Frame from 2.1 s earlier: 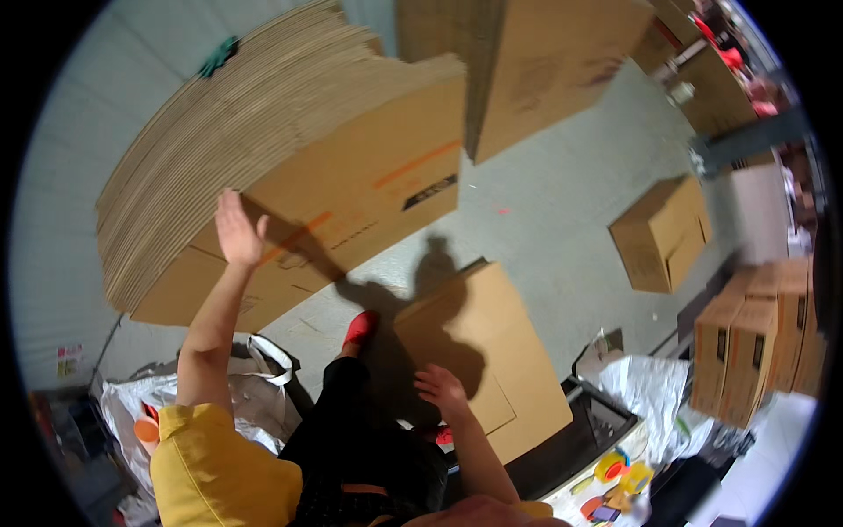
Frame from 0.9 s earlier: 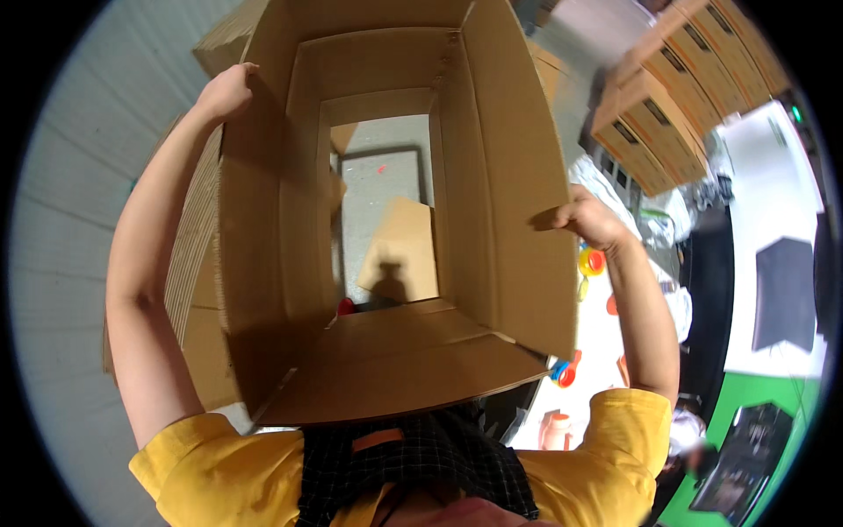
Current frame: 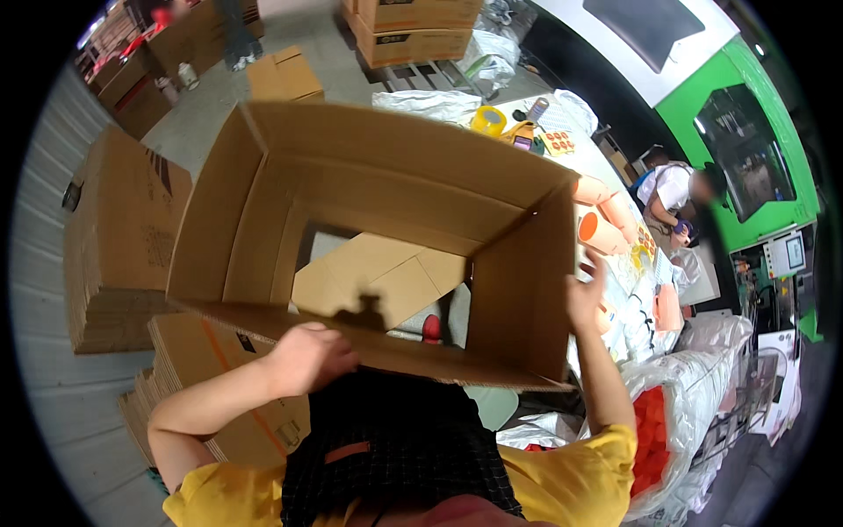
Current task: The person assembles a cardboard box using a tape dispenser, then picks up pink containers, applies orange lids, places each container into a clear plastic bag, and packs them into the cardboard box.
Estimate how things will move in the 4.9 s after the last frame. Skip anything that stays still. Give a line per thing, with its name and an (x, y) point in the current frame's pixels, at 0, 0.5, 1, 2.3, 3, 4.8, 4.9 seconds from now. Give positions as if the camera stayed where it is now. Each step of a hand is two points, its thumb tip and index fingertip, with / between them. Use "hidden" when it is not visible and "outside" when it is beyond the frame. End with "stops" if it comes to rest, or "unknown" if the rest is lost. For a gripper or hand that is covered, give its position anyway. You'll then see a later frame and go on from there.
large cardboard box: (379, 248) (379, 264) (410, 244) (331, 274) (366, 266) (349, 266) (347, 264)
blue and orange tape dispenser: (531, 255) (531, 255) (531, 255) (397, 286) (282, 272) (532, 254) (532, 254)
left hand: (334, 356)/(339, 348) (313, 299)/(299, 275) (396, 305)/(393, 261) (343, 270)/(356, 275) (260, 238)/(238, 245) (196, 367)/(219, 363) (203, 362)/(226, 358)
right hand: (571, 277)/(587, 252) (424, 321)/(425, 287) (427, 243)/(442, 217) (384, 273)/(390, 265) (299, 289)/(284, 256) (466, 369)/(471, 364) (462, 373)/(466, 367)

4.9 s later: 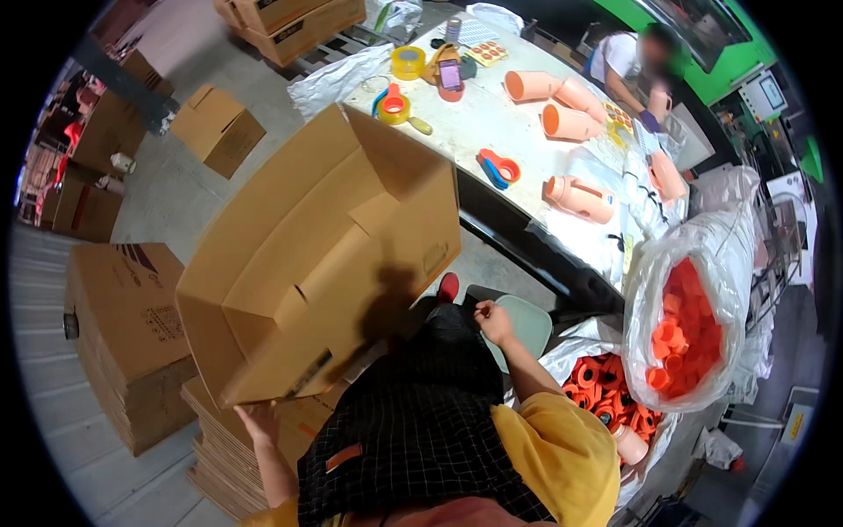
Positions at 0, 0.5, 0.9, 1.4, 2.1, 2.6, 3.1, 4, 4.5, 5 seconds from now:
large cardboard box: (323, 257) (318, 255) (379, 173) hidden hidden hidden (361, 214) stops
white sack of orange ring lids: (606, 399) (606, 399) (606, 399) (606, 399) (580, 457) (590, 460) (589, 450) (574, 450) (563, 450) (551, 445)
pink container with handle: hidden (574, 496) (574, 496) (574, 496) (574, 496) (574, 496) (567, 488) (549, 468) (618, 437) (646, 432)
left hand: (237, 409)/(257, 395) (321, 315)/(328, 326) (379, 234)/(367, 234) (503, 257)/(501, 253) (517, 403)/(516, 396) (582, 500)/(592, 506) (574, 487)/(576, 488) (512, 464)/(524, 438) (534, 441)/(544, 436) (484, 447)/(482, 446)
right hand: (477, 313)/(479, 306) (511, 318)/(515, 315) (545, 313)/(548, 314) (486, 386)/(483, 392) outside (568, 518)/(566, 521) (572, 485)/(571, 484) (524, 486)/(534, 493) (535, 477)/(537, 478) (472, 466)/(471, 464)

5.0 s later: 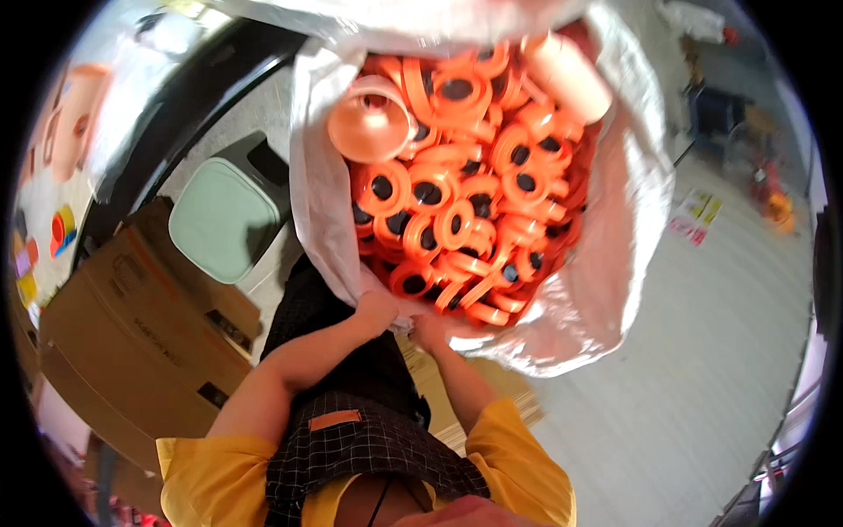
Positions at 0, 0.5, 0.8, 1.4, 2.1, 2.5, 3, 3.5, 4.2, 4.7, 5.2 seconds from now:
white sack of orange ring lids: (474, 191) (512, 169) (501, 165) (504, 190) (451, 164) stops
pink container with handle: (76, 121) (76, 121) (76, 121) (76, 121) (76, 121) (76, 121) (76, 121) (87, 79) (101, 91) stops
left hand: (387, 310)/(386, 308) (432, 335)/(440, 320) (330, 339)/(319, 316) (243, 350)/(242, 353) (162, 340)/(169, 335) (169, 284)/(175, 287) (55, 177)/(56, 186) (55, 183)/(62, 169) unknown
right hand: (411, 327)/(410, 321) (475, 307)/(472, 299) (457, 310)/(458, 298) (339, 298)/(346, 289) (157, 373)/(168, 375) (158, 267)/(171, 270) (108, 87)/(123, 57) (110, 66)/(107, 79) unknown

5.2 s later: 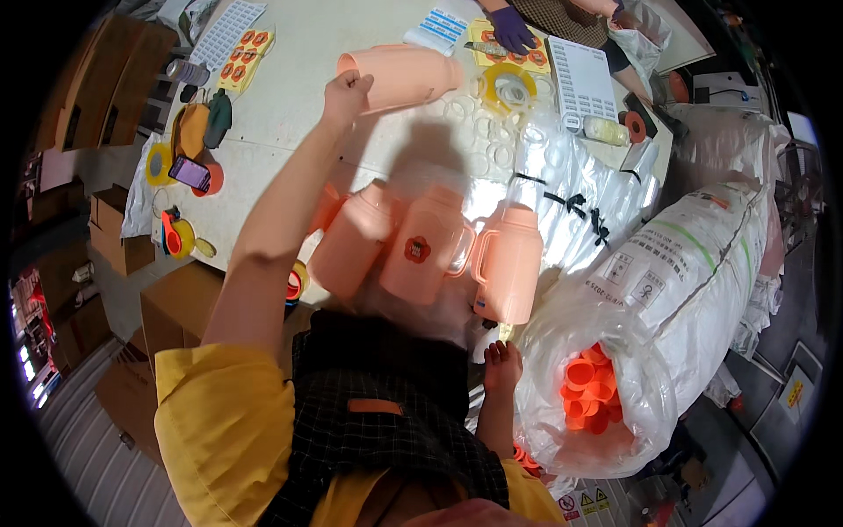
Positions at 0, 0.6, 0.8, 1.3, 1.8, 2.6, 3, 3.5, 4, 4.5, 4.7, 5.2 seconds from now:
large cardboard box: (184, 314) (184, 314) (184, 314) (184, 314) (184, 314) (249, 395) (235, 371) (243, 372) (278, 389) stops
pink container with handle: (400, 76) (482, 375) (464, 395) (440, 389) (478, 410) (420, 383) (410, 384) (406, 380) (421, 376) (410, 392) (416, 388) (422, 393)
pale green plastic stool: hidden (397, 360) (388, 385) hidden hidden hidden hidden hidden hidden hidden hidden hidden
left hand: (367, 81)/(369, 86) (396, 363)/(393, 338) (394, 360)/(396, 341) (406, 360)/(405, 355) (328, 375)/(320, 377) (300, 400)/(290, 395) (270, 362)/(255, 345) (287, 346)/(277, 348) (388, 427)/(392, 426) (425, 503)/(429, 501) (436, 504)/(440, 501) (440, 491)/(444, 486)
right hand: (514, 342)/(508, 338) (524, 396)/(537, 375) (494, 396)/(517, 374) (456, 405)/(485, 375) (482, 451)/(508, 440) (432, 418)/(464, 395) (422, 414)/(448, 381) (424, 409)/(445, 371) (445, 406)/(470, 381) (422, 397)/(443, 380) (420, 399)/(437, 377) (411, 387)/(422, 362)

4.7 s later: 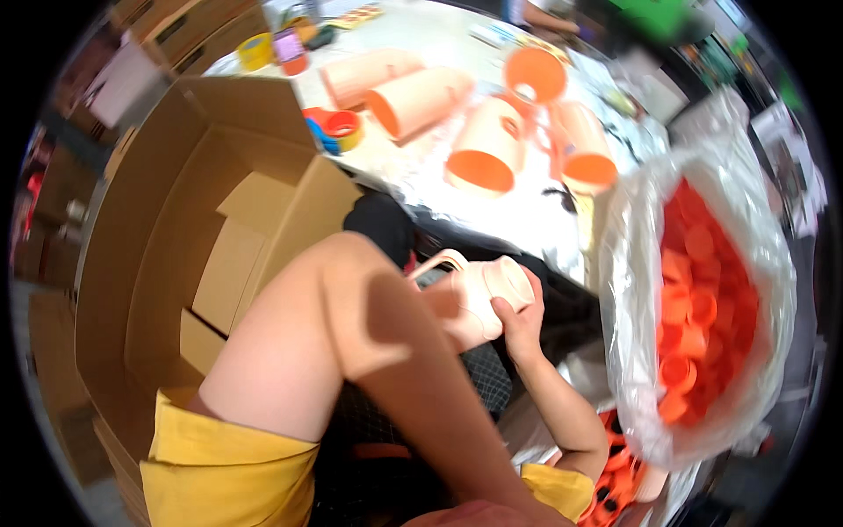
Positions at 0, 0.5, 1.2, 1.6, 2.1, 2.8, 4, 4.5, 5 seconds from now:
pink container with handle: (474, 303) (485, 309) (500, 318) (444, 323) (452, 279) (444, 253) (450, 269) (466, 325) (461, 317)
orange cup-shaped cap: hidden hidden hidden hidden (679, 297) (623, 321) (509, 320) (395, 349) (387, 348)
left hand: outside (544, 514)/(546, 504) (432, 280)/(424, 268) (407, 278)/(419, 272) (396, 243)/(410, 242) (388, 225)/(407, 225) (398, 211)/(412, 205) (504, 288)/(479, 280) (447, 335)/(470, 290)
right hand: (489, 298)/(512, 266) (473, 279)/(486, 254) (570, 351)/(557, 318) (635, 305)/(636, 294) (661, 310)/(674, 309) (611, 321)/(626, 310) (506, 337)/(547, 317) (515, 393)/(543, 388) (597, 412)/(607, 410)

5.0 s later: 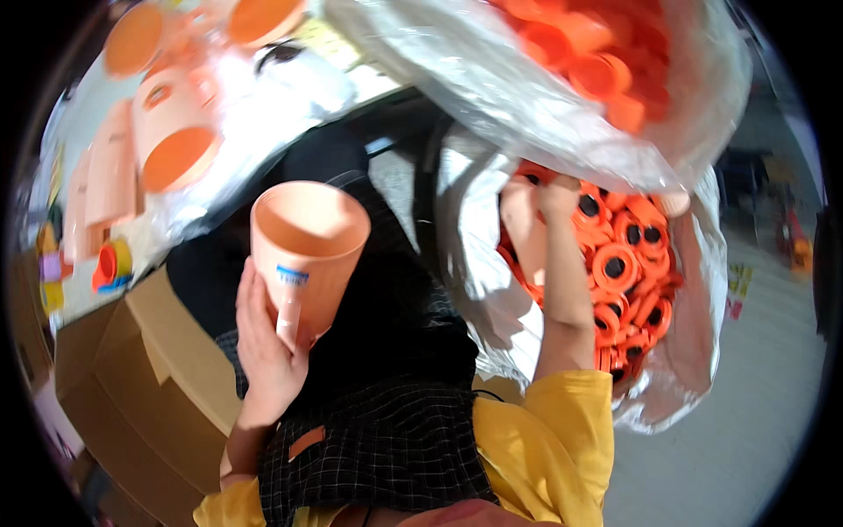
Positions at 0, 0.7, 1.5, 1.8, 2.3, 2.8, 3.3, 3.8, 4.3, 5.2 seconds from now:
pink container with handle: (306, 263) (296, 287) (314, 301) (315, 285) (315, 289) (316, 292) (317, 292) (317, 292) (317, 292) (193, 315)
orange cup-shaped cap: (288, 362) (280, 369) (281, 373) (261, 365) (259, 361) (257, 357) (260, 355) (260, 355) (260, 355) (251, 386)
orange ring lid with black center: hidden (393, 194) (309, 260) (294, 237) (292, 241) (321, 243) (330, 250) (330, 250) (330, 250) (118, 303)
clear plastic bag: hidden hidden hidden hidden hidden (230, 180) (195, 174) (213, 158) (244, 133) (165, 304)
left hand: (294, 317)/(257, 269) (241, 316)/(231, 289) (260, 317)/(263, 292) (292, 321)/(276, 298) (304, 332)/(286, 305) (225, 192)/(218, 193) (154, 138)/(173, 135) (154, 168)/(132, 173) (226, 182)/(231, 186) (206, 387)/(190, 378)
right hand: (548, 172)/(558, 162) (392, 210)/(408, 177) (335, 319)/(316, 256) (315, 244)/(310, 221) (300, 268)/(288, 218) (280, 208)/(287, 208) (247, 183)/(244, 132) (253, 161)/(258, 154) (284, 155)/(280, 144) (283, 369)/(250, 335)

